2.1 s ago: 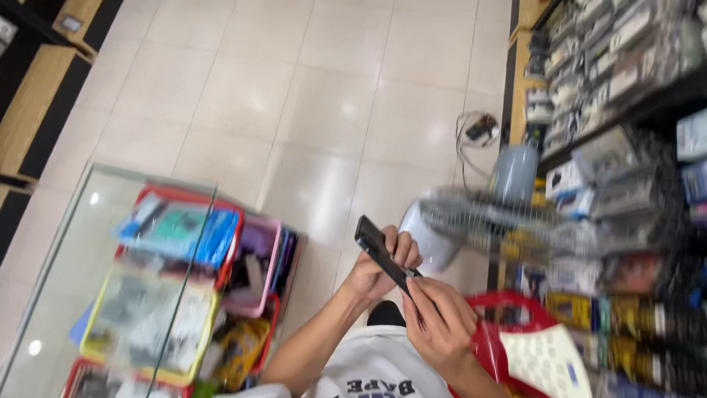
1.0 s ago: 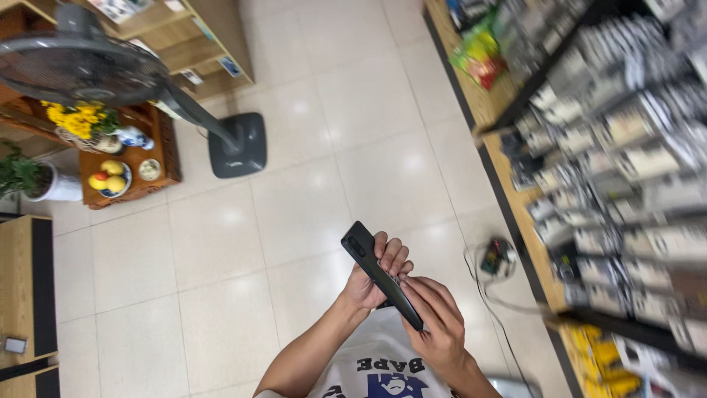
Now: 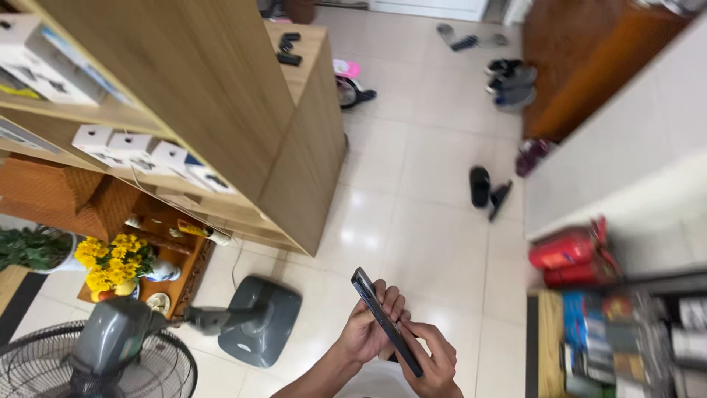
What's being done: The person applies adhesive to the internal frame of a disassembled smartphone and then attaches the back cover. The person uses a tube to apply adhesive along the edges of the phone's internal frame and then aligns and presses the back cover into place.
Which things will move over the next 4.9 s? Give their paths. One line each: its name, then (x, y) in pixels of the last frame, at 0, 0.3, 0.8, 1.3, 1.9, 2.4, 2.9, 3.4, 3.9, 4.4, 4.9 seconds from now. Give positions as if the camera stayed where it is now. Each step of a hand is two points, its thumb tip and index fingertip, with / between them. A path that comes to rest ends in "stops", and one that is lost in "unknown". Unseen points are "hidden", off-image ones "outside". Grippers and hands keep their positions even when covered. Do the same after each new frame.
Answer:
black smartphone: (387, 322) (379, 150) outside outside outside outside outside outside outside stops
left hand: (382, 308)/(380, 303) (366, 137)/(367, 141) outside outside outside outside outside outside outside outside outside
right hand: (397, 338)/(402, 325) (387, 163)/(387, 148) outside outside outside outside outside outside (62, 54)/(66, 58) (97, 47)/(95, 51) (92, 52)/(91, 56)

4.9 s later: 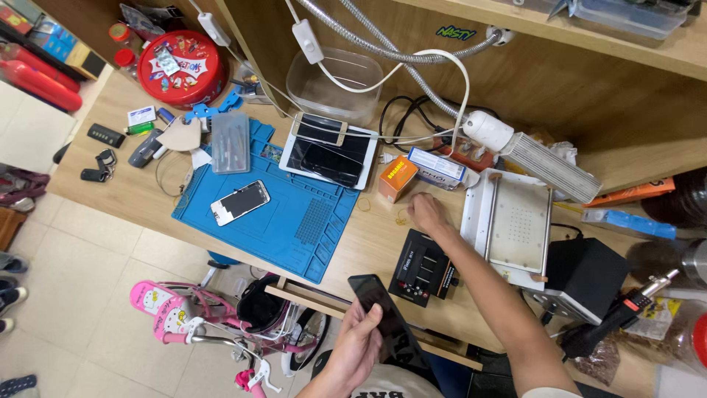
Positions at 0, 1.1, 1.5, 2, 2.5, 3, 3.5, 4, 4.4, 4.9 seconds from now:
black smartphone: (387, 321) (418, 315) (393, 335) (362, 337) (395, 325) (412, 331) (414, 334) (381, 332) (362, 330) (310, 362)
bunch of yellow rubber bands: hidden hidden hidden hidden hidden hidden (559, 153) (411, 218) (396, 217) (352, 249)
left hand: (378, 303)/(387, 288) (415, 324)/(404, 319) (391, 338)/(377, 328) (367, 337)/(361, 316) (400, 322)/(384, 299) (415, 330)/(402, 308) (421, 334)/(413, 314) (385, 330)/(381, 312) (365, 328)/(362, 314) (311, 362)/(310, 340)
right hand: (409, 210)/(413, 208) (493, 284)/(495, 282) (471, 301)/(458, 282) (563, 170)/(571, 161) (542, 147)/(547, 148) (549, 144)/(552, 146) (565, 164)/(563, 156) (417, 206)/(414, 210) (396, 207)/(397, 206) (353, 243)/(354, 240)

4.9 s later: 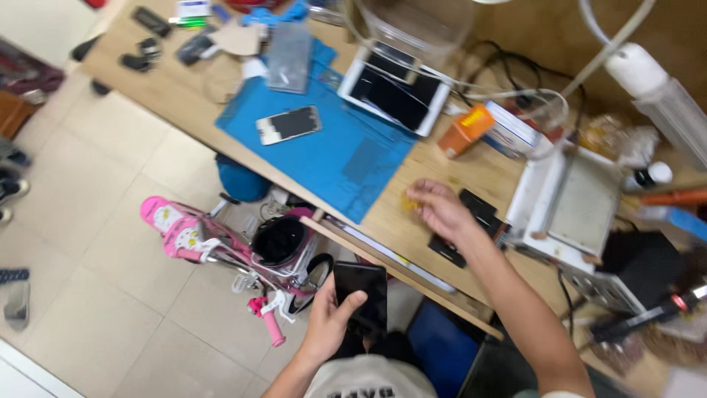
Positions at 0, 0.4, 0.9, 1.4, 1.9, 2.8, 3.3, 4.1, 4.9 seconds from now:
black smartphone: (361, 297) (211, 379) outside outside outside outside outside outside outside
bunch of yellow rubber bands: (409, 200) (208, 314) outside outside outside outside outside outside outside
left hand: (364, 297)/(362, 277) (194, 370)/(205, 337) outside outside outside outside outside outside outside
right hand: (412, 195)/(413, 192) (235, 285)/(236, 282) outside outside outside outside outside outside outside

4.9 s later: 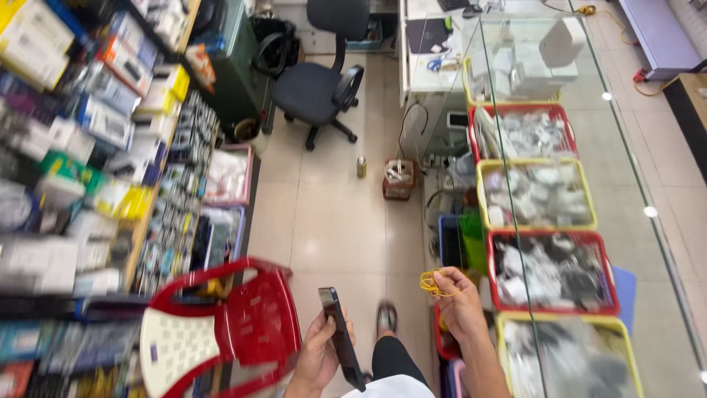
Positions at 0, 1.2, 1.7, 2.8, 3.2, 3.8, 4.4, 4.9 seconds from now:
black smartphone: (342, 337) (381, 38) (376, 52) (409, 9) (422, 6) (423, 5) (426, 8) (427, 12)
bunch of yellow rubber bands: (432, 283) (402, 49) (402, 53) (434, 15) stops
left hand: (333, 314)/(343, 310) (390, 35)/(392, 46) (384, 50)/(386, 58) (410, 9)/(412, 12) (420, 5)/(424, 5) (422, 5)/(426, 3) (425, 8)/(428, 6) (426, 15)/(429, 13)
right hand: (439, 274)/(440, 272) (405, 56)/(407, 60) (412, 63)/(413, 66) (448, 37)/(451, 38) (478, 34)/(482, 39) (477, 42)/(481, 45) (477, 36)/(480, 37) (477, 32)/(479, 33)

